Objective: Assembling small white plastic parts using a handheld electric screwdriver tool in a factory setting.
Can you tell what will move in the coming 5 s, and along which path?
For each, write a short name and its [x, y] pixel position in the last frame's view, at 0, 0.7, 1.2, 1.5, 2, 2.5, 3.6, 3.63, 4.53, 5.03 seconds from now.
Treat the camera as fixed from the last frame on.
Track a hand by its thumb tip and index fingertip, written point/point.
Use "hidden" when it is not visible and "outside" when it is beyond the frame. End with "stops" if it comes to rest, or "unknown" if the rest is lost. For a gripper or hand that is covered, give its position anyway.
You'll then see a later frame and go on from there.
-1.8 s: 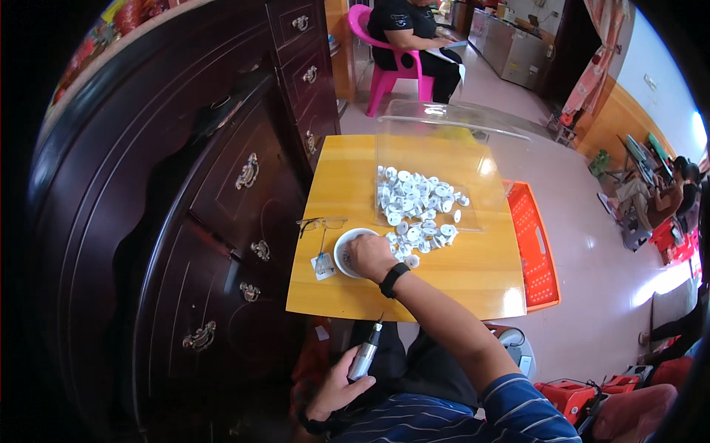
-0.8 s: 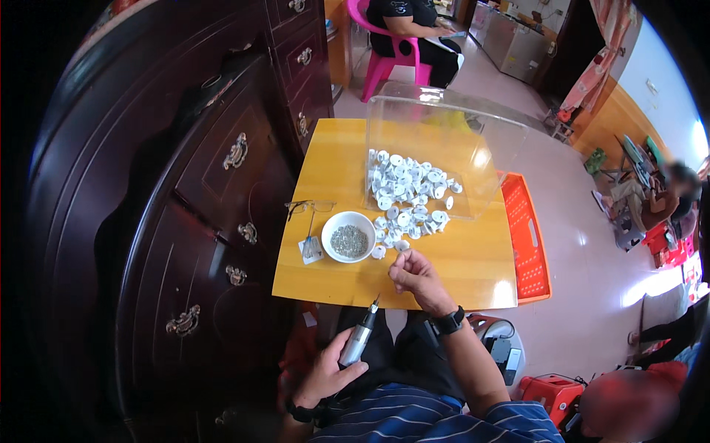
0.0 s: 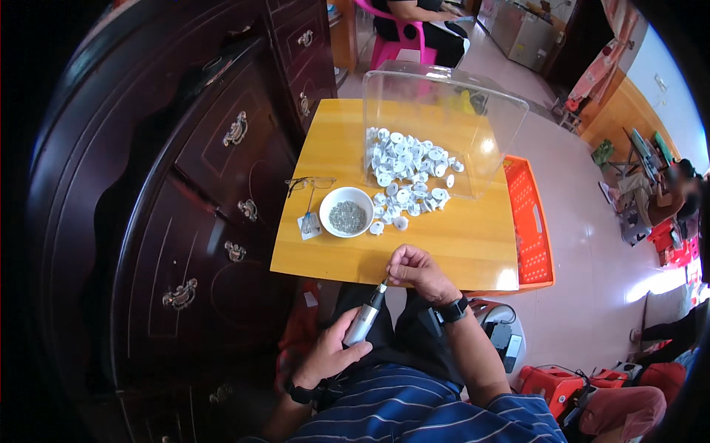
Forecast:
silver electric screwdriver: [364, 319] [363, 316] [363, 305] [366, 302] [381, 296] [381, 294] [382, 293] [382, 293] [380, 302] [372, 303]
round white plastic part: [401, 223] [401, 223] [396, 219] [403, 220] [419, 241] [421, 244] [413, 248] [413, 248] [484, 238] [487, 233]
left hand: [369, 345]/[366, 311] [369, 337]/[364, 303] [369, 329]/[363, 294] [371, 326]/[365, 290] [387, 323]/[377, 287] [386, 320]/[380, 284] [386, 316]/[382, 285] [386, 316]/[382, 285] [387, 326]/[383, 295] [378, 329]/[375, 296]
right hand: [394, 269]/[394, 264] [391, 265]/[389, 258] [403, 223]/[409, 213] [401, 227]/[406, 218] [409, 249]/[407, 239] [405, 251]/[403, 240] [404, 253]/[403, 244] [404, 254]/[403, 245] [481, 241]/[481, 233] [488, 229]/[492, 216]

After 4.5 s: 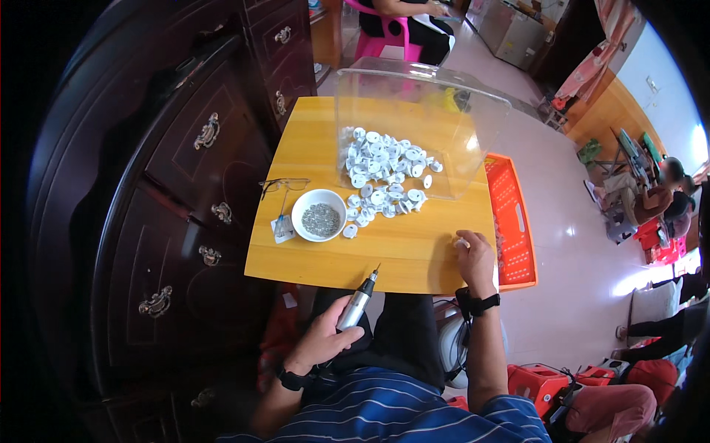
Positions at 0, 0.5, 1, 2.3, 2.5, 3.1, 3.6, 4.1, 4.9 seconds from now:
silver electric screwdriver: [355, 307] [347, 308] [335, 311] [326, 313] [328, 315] [322, 321] [316, 329] [316, 330] [345, 319]
left hand: [362, 331]/[358, 300] [353, 334]/[350, 301] [342, 336]/[337, 303] [334, 338]/[329, 308] [335, 341]/[330, 309] [332, 346]/[324, 313] [326, 353]/[318, 321] [326, 355]/[319, 321] [352, 347]/[346, 310]
right hand: [460, 242]/[460, 235] [468, 231]/[472, 217] [395, 216]/[399, 195] [400, 203]/[407, 189] [399, 210]/[408, 194] [367, 208]/[374, 188] [325, 214]/[327, 210] [324, 209]/[329, 204] [383, 258]/[378, 258]

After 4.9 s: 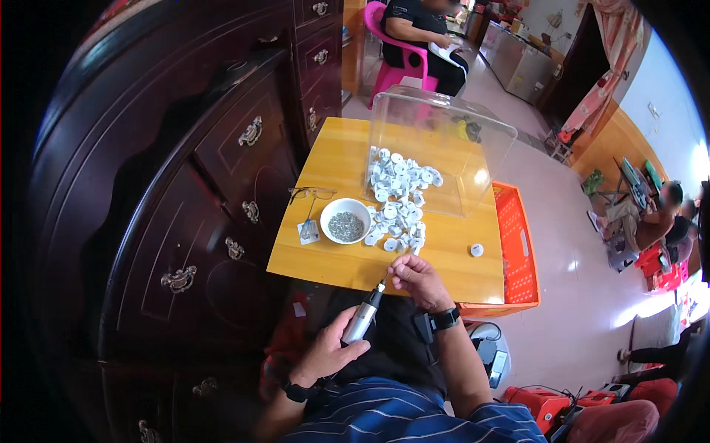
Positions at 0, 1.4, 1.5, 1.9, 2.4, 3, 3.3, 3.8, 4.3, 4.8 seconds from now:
round white plastic part: [397, 267] [397, 267] [397, 267] [400, 277] [403, 288] [413, 270] [407, 272] [403, 273] stops
right hand: [400, 265]/[396, 265] [400, 277]/[397, 271] [402, 270]/[400, 262] [393, 283]/[391, 269] [402, 299]/[396, 284] [411, 268]/[405, 260] [406, 271]/[403, 262] [401, 274]/[397, 265] [399, 276]/[396, 267] [397, 281]/[394, 268]

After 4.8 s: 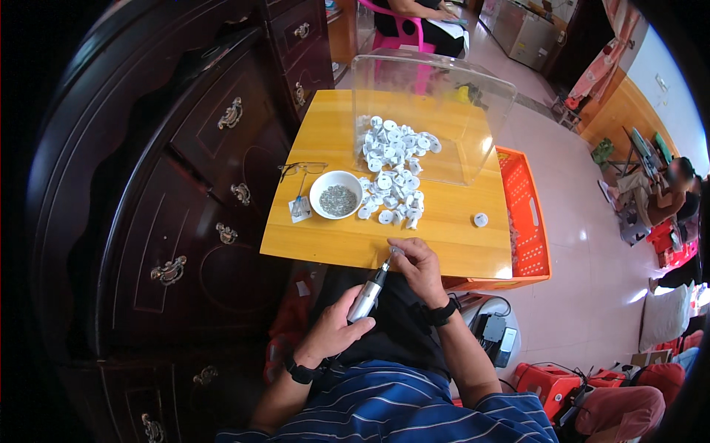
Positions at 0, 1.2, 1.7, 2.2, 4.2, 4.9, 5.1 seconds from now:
round white plastic part: [395, 250] [395, 252] [451, 238] [482, 230] stops
right hand: [396, 255]/[391, 242] [394, 256]/[389, 245] [447, 240]/[452, 227] [394, 221]/[393, 213] [401, 248]/[397, 245] [398, 252]/[394, 245] [401, 243]/[396, 232]

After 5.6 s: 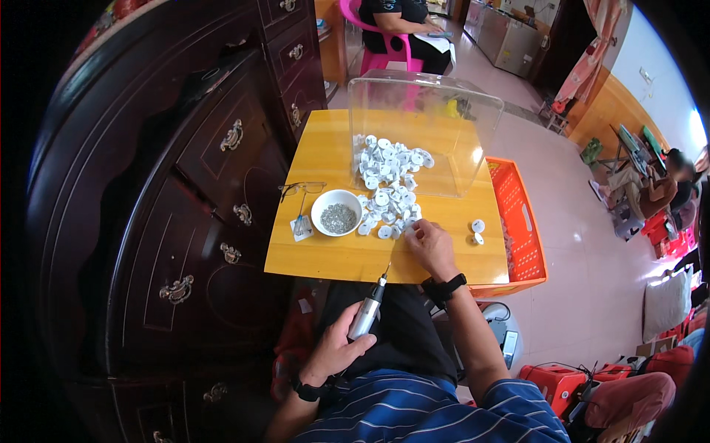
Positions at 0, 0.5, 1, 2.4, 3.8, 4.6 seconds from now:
silver electric screwdriver: [366, 315] [373, 312] [376, 310] [382, 303] [382, 294] [382, 293]
round white plastic part: [412, 231] [422, 243] [413, 252] [409, 258] [402, 250] [408, 242]
left hand: [373, 338]/[369, 306] [380, 338]/[374, 304] [384, 334]/[377, 301] [388, 326]/[384, 295] [386, 319]/[385, 287] [386, 317]/[384, 284]
right hand: [408, 233]/[415, 230] [421, 242]/[418, 231] [410, 251]/[409, 244] [403, 258]/[400, 253] [392, 248]/[387, 241] [400, 237]/[393, 234]

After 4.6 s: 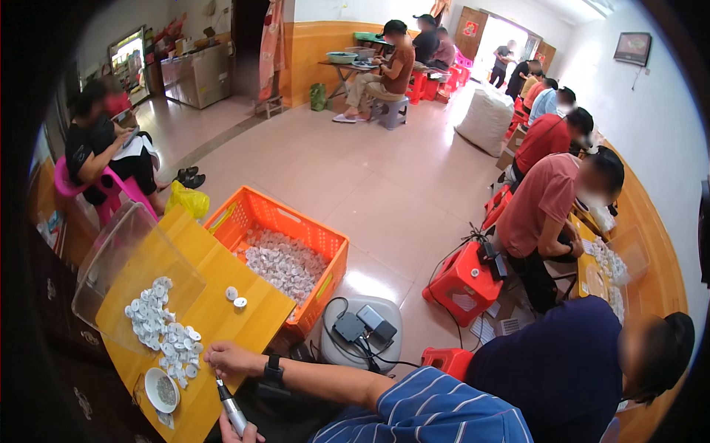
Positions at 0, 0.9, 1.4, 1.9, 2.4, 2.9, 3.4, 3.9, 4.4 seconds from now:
silver electric screwdriver: [233, 412] [229, 419] [237, 436] [252, 442] outside outside outside outside outside
round white plastic part: [210, 359] [195, 337] [202, 344] [210, 352] stops
left hand: [253, 424]/[229, 404] [250, 433]/[226, 412] outside/[235, 427] outside/[247, 438] outside/[244, 439] outside outside outside outside/[211, 440]
right hand: [207, 357]/[203, 360] [211, 352]/[205, 346] [164, 361]/[164, 360] [173, 384]/[172, 381] [175, 384]/[175, 380] [176, 388]/[175, 381] [171, 389]/[171, 381] [164, 398]/[161, 395] [164, 385]/[166, 385]

